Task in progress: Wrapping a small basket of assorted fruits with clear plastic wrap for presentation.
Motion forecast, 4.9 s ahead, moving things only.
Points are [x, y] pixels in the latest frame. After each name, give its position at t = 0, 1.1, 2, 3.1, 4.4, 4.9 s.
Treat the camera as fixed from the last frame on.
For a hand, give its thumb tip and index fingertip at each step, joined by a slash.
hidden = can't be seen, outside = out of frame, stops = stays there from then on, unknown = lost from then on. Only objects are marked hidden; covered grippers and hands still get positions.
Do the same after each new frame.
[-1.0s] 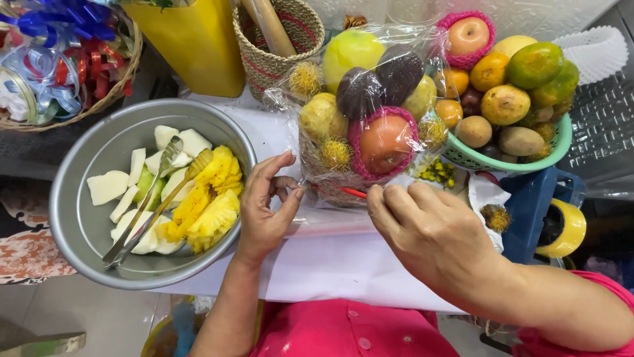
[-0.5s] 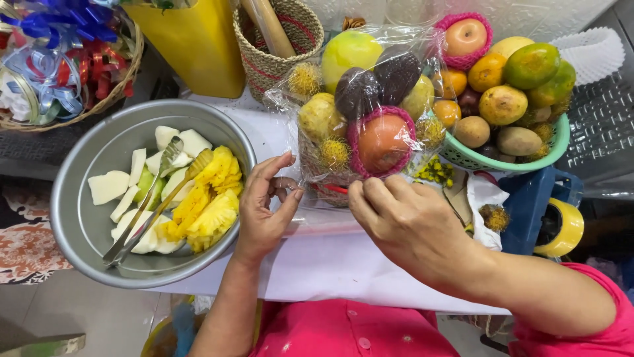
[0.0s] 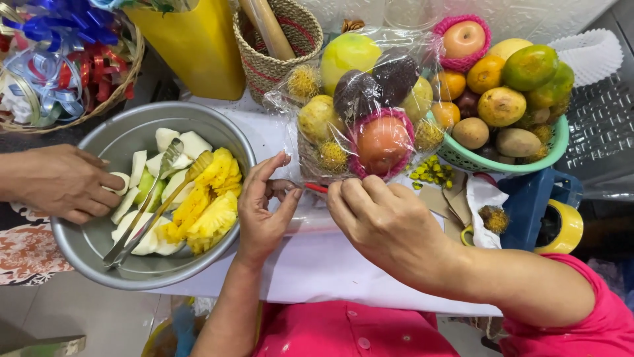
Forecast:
red-handled knife: [319, 188] [332, 190] [327, 191] [325, 184] [331, 203] [470, 175]
left hand: [299, 190]/[283, 156] [301, 198]/[283, 161] [305, 206]/[291, 173] [300, 192]/[299, 182] [301, 188]/[303, 182] [291, 194]/[291, 165]
right hand: [349, 193]/[340, 186] [362, 193]/[355, 190] [356, 194]/[349, 191] [352, 188]/[349, 185] [378, 204]/[362, 200] [485, 199]/[484, 188]

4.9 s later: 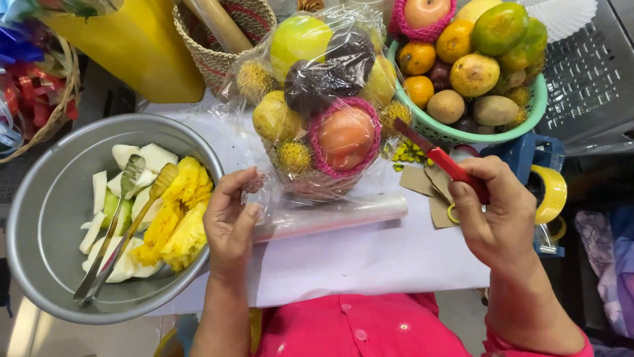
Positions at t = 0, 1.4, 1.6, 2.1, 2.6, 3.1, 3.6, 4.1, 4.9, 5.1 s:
red-handled knife: [441, 159] [377, 203] [371, 203] [391, 187] [461, 153] [414, 167] [454, 167] [408, 176] [423, 177] [443, 162]
left hand: [255, 204]/[252, 172] [329, 219]/[315, 205] [330, 220]/[325, 200] [327, 221]/[321, 198] [326, 223]/[318, 199] [327, 224]/[318, 197] [325, 228]/[316, 198] [325, 229]/[318, 196] [327, 233]/[319, 199] [326, 232]/[321, 201]
right hand: [458, 183]/[456, 170] [418, 212]/[407, 196] [412, 209]/[402, 194] [429, 196]/[421, 181] [499, 166]/[495, 150] [448, 173]/[443, 160] [498, 174]/[485, 161] [443, 179]/[432, 167] [460, 180]/[449, 169] [476, 171]/[480, 172]

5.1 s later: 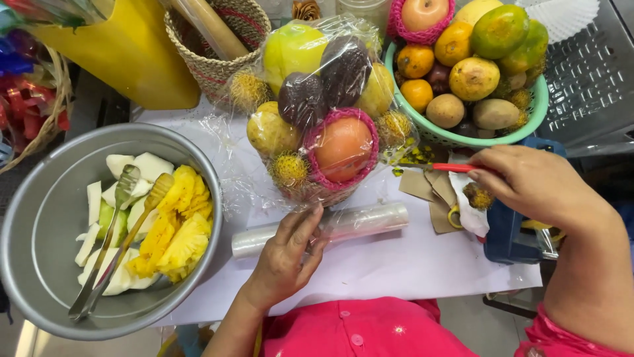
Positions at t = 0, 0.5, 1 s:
red-handled knife: [442, 167] [401, 178] [391, 184]
right hand: [476, 175]/[479, 176] [422, 194]/[419, 180] [380, 239]/[380, 203]

